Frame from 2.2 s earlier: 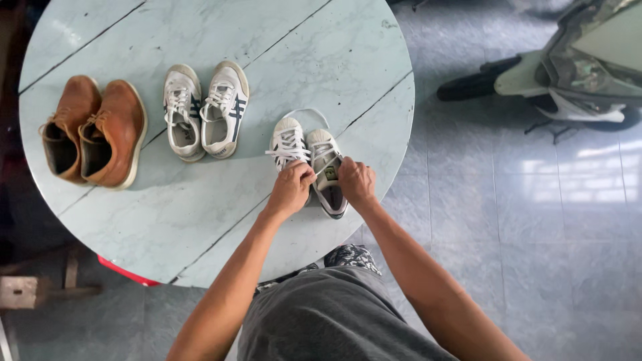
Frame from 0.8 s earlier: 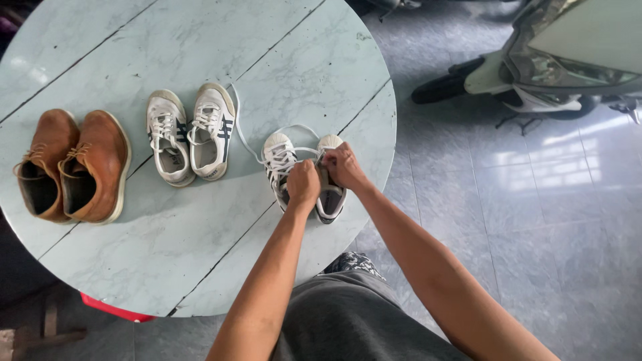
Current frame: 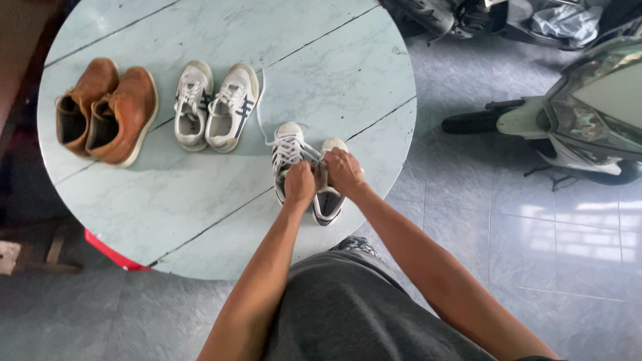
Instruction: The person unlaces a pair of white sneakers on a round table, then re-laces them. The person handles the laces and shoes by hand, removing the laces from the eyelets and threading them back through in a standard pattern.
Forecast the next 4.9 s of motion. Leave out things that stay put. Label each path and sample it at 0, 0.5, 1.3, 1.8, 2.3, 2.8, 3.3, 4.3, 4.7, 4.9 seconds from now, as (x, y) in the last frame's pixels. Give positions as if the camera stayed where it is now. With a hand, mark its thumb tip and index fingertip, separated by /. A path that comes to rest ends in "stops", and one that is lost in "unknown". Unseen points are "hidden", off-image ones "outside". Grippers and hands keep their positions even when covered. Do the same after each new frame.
white shoelace: (316, 155) (337, 160) (352, 172) (332, 160) (342, 160) (336, 160) (337, 159) (320, 159) (326, 156) (338, 157)
left hand: (318, 169)/(312, 173) (316, 167)/(312, 170) (317, 165)/(312, 171) (324, 161)/(323, 159) (332, 158)/(334, 158) (326, 165)/(330, 158) (324, 163)/(328, 164) (298, 161)/(301, 159) (315, 162)/(315, 158) (332, 160)/(335, 159)
right hand: (327, 164)/(326, 163) (358, 162)/(361, 157) (402, 179)/(404, 178) (335, 175)/(346, 176) (346, 170)/(346, 173) (341, 169)/(347, 176) (348, 171)/(352, 176) (344, 169)/(347, 176) (343, 170)/(347, 175) (341, 173)/(345, 178)

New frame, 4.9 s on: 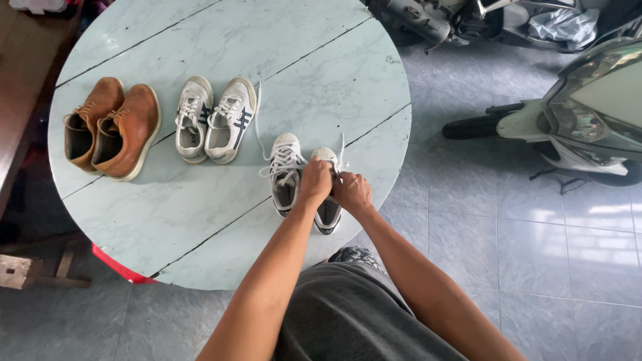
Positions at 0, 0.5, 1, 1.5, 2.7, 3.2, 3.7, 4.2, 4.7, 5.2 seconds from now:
white shoelace: (332, 165) (316, 172) (303, 181) (298, 179) (267, 206) (294, 190) (320, 166) (322, 163) (316, 162) (349, 161)
left hand: (326, 169)/(330, 168) (295, 183)/(296, 183) (272, 196)/(269, 195) (327, 172)/(326, 170) (304, 290)/(314, 283) (303, 167)/(304, 166) (319, 174)/(309, 173) (315, 170)/(312, 171) stops
right hand: (336, 181)/(341, 185) (339, 176)/(342, 183) (339, 175)/(341, 182) (336, 181)/(340, 185) (305, 165)/(316, 186) (316, 177)/(320, 189) (326, 173)/(330, 170) (330, 164)/(332, 163) (327, 167)/(323, 158) (385, 159)/(382, 160)

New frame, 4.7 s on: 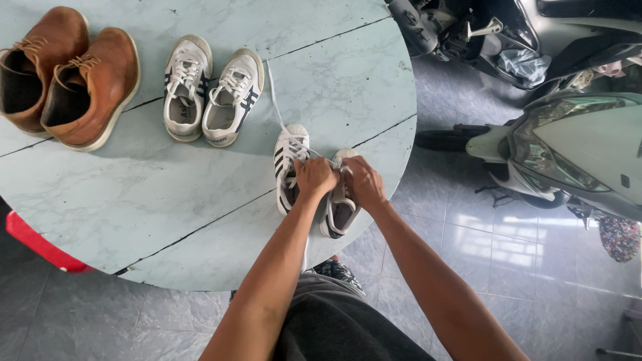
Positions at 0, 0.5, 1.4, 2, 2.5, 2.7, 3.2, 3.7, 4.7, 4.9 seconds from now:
white sneaker with black stripes: (342, 194) (344, 195) (342, 196) (342, 198) (342, 193) (341, 193) (348, 191) (369, 192) (371, 189) (369, 196)
white shoelace: (336, 166) (365, 170) (365, 174) (348, 170) (373, 192) (367, 186) (375, 185) (375, 184) (456, 177) (422, 232)
left hand: (332, 171)/(326, 174) (332, 172)/(327, 174) (345, 176)/(328, 180) (336, 172)/(326, 178) (338, 169)/(327, 177) (336, 174)/(328, 179) (346, 171)/(338, 175) (387, 195)/(377, 184) (379, 196)/(374, 178) (379, 194)/(374, 177)
right hand: (348, 174)/(345, 164) (404, 175)/(400, 175) (389, 179)/(387, 178) (350, 172)/(349, 171) (400, 192)/(400, 192) (372, 179)/(376, 175) (361, 165)/(361, 155) (356, 162)/(357, 159) (452, 182)/(405, 189) (410, 226)/(397, 221)

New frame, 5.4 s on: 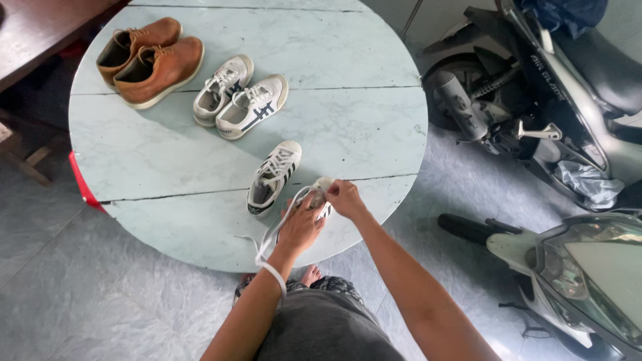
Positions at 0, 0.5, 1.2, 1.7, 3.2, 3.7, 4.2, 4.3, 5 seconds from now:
white shoelace: (293, 200) (298, 194) (302, 196) (305, 197) (308, 192) (354, 169) (347, 177) (347, 178) (375, 172)
right hand: (328, 194)/(332, 192) (330, 189)/(331, 193) (334, 191)/(339, 198) (317, 169)/(330, 172) (333, 194)/(335, 198) (384, 134)/(384, 142) (336, 192)/(335, 197) (338, 192)/(338, 199) (368, 178)/(370, 197)

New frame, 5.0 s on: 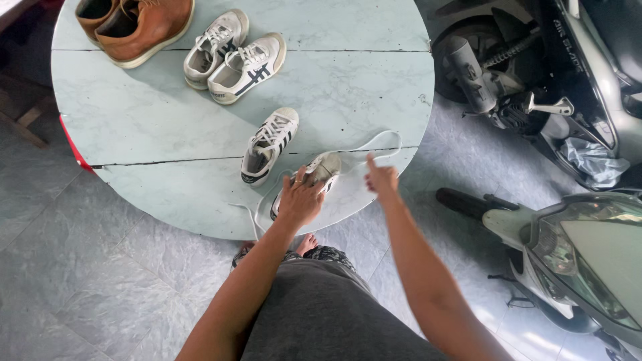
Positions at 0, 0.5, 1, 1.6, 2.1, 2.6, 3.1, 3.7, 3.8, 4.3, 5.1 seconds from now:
white shoelace: (376, 150) (369, 158) (371, 147) (322, 126) (332, 105) (330, 99) (314, 89) (314, 88) (307, 81) (337, 107) (340, 110)
left hand: (322, 194)/(320, 187) (319, 194)/(319, 185) (319, 194)/(318, 188) (318, 193)/(315, 191) (318, 193)/(319, 183) (317, 194)/(317, 184) (316, 194)/(317, 186) (318, 192)/(318, 184) (319, 192)/(319, 185) (318, 192)/(317, 184) (315, 209)/(306, 183)
right hand: (369, 157)/(370, 176) (338, 177)/(334, 183) (340, 157)/(351, 152) (331, 94)/(326, 84) (328, 112)/(342, 106) (318, 106)/(322, 111) (311, 139)/(325, 140) (306, 118)/(313, 121) (304, 90)/(313, 102) (344, 167)/(349, 169) (344, 181)/(346, 187)

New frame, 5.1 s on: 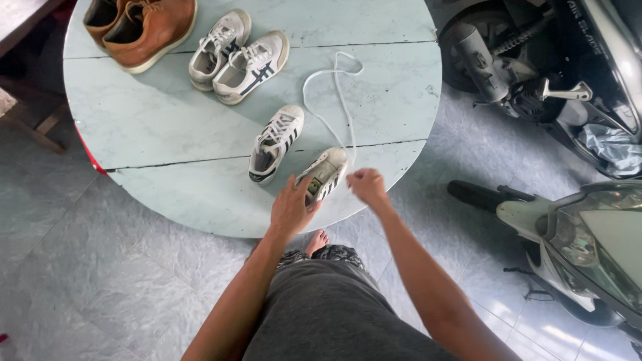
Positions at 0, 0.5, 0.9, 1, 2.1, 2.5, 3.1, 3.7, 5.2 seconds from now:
white sneaker with black stripes: (319, 178) (317, 162) stops
white sneaker with black stripes: (276, 143) (276, 143) (276, 143) (276, 143) (276, 143) (276, 143) (276, 143) (276, 143) (266, 154)
white shoelace: (341, 105) (354, 123) (340, 180) (342, 176) (350, 165) (347, 160) stops
white shoelace: (278, 128) (278, 128) (278, 128) (278, 128) (278, 128) (276, 137) (277, 139) (278, 141) (281, 146)
left hand: (318, 205)/(309, 179) (323, 180)/(304, 161) (324, 190)/(325, 169) (327, 201)/(346, 184) (302, 226)/(300, 220) (256, 152)/(250, 145) (248, 138)/(250, 146) (222, 143)/(218, 133) (251, 155)/(252, 151)
right hand: (347, 177)/(349, 183) (379, 145)/(379, 149) (344, 246)/(357, 247) (354, 229)/(363, 232) (339, 181)/(360, 174) (333, 172)/(342, 168) (255, 146)/(256, 150) (285, 136)/(285, 145) (270, 146)/(276, 150)

